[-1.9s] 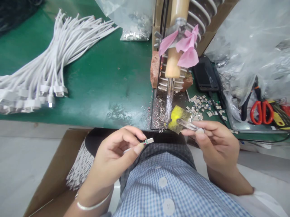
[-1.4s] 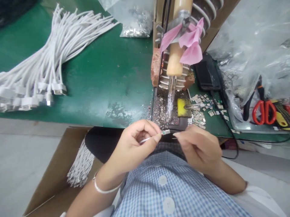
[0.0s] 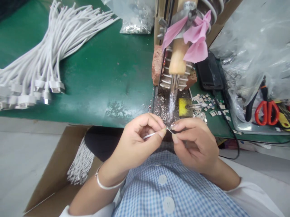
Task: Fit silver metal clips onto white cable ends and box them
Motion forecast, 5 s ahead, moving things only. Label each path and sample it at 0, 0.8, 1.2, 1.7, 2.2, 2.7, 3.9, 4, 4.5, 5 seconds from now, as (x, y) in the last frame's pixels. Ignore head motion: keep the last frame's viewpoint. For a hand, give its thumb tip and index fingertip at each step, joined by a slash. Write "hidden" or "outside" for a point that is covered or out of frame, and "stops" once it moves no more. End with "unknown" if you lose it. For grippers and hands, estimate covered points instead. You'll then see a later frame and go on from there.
white cable with silver connector: (157, 132) (157, 131) (157, 132) (157, 132) (156, 133) (157, 133) (157, 134) (157, 134) (157, 135) (167, 143)
left hand: (165, 131)/(161, 137) (164, 129)/(162, 135) (164, 131)/(161, 137) (164, 131)/(161, 137) (163, 132)/(161, 138) (165, 132)/(162, 138) (165, 133)/(163, 140) (165, 133)/(163, 140) (165, 134)/(163, 139) (166, 146)/(167, 152)
right hand: (177, 138)/(177, 142) (177, 137)/(177, 141) (176, 138)/(176, 142) (177, 137)/(179, 141) (176, 138)/(177, 142) (176, 136)/(176, 140) (176, 136)/(175, 139) (177, 136)/(175, 139) (175, 138)/(174, 141) (182, 148)/(182, 154)

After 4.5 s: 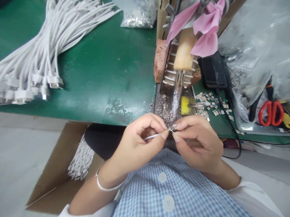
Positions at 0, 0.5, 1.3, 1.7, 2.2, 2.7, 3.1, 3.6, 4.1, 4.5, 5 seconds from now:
white cable with silver connector: (159, 134) (169, 142) (171, 143) (171, 144) (170, 142) (167, 139) (163, 131) stops
left hand: (167, 133)/(165, 138) (168, 145)/(168, 151) (165, 147)/(170, 148) (167, 148)/(171, 150) (165, 146)/(168, 148) (163, 142)/(166, 146) (161, 136)/(163, 139) (160, 133)/(163, 133) stops
right hand: (177, 137)/(177, 140) (185, 147)/(185, 154) (175, 143)/(177, 149) (187, 143)/(188, 147) (180, 142)/(173, 144) (190, 139)/(190, 136) (178, 138)/(178, 141) (178, 135)/(178, 139) (178, 136)/(177, 141) (178, 138)/(176, 143) (177, 134)/(176, 139)

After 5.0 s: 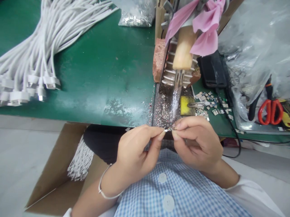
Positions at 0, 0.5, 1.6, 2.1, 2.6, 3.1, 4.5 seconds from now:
white cable with silver connector: (165, 131) (165, 134) (165, 134) (166, 139) (162, 145) (8, 167) hidden
left hand: (159, 135)/(163, 136) (160, 138)/(163, 138) (159, 138)/(163, 137) (161, 143)/(166, 142) (156, 148)/(161, 148) (13, 168)/(15, 171) (55, 80)/(52, 81)
right hand: (177, 135)/(176, 140) (178, 138)/(177, 145) (177, 139)/(177, 145) (181, 147)/(182, 152) (183, 154)/(184, 160) (164, 167)/(162, 174) unknown

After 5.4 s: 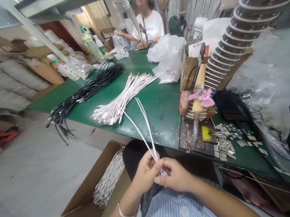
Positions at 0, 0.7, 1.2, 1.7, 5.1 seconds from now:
small bunch of white cables: (151, 148) (127, 153) (142, 179) (164, 181) (108, 189)
left hand: (162, 159)/(158, 161) (93, 116)/(103, 125) (181, 187)/(181, 187) (187, 176)/(183, 187) (117, 187)/(112, 195)
right hand: (155, 180)/(159, 177) (167, 190)/(170, 189) (202, 167)/(176, 161) (204, 180)/(181, 163) (203, 172)/(210, 181)

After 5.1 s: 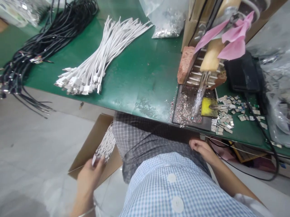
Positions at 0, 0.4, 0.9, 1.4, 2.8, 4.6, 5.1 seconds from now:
small bunch of white cables: (96, 159) (151, 148) (151, 143) (158, 144) (155, 145) (158, 132) (155, 136)
left hand: (106, 156)/(102, 163) (184, 165)/(189, 160) (178, 146)/(176, 152) (181, 146)/(177, 161) (177, 147)/(177, 153) (177, 141)/(175, 142) unknown
right hand: (190, 144)/(195, 150) (204, 160)/(177, 141) (192, 150)/(191, 158) (185, 145)/(185, 149) (185, 146)/(186, 147) outside outside

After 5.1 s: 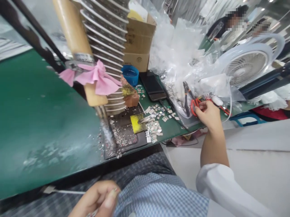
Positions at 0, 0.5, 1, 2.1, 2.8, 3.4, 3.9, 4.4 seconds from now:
small bunch of white cables: (78, 211) outside outside outside outside outside outside outside
red-handled scissors: (195, 105) (182, 182) (145, 185) (140, 194) (141, 183) (141, 183) (135, 188) (137, 183)
right hand: (196, 107)/(200, 105) (167, 192)/(163, 178) (138, 184)/(146, 187) (126, 200)/(139, 197) (136, 181)/(143, 185) (135, 179)/(144, 185) (123, 198)/(137, 191) (130, 183)/(141, 184)

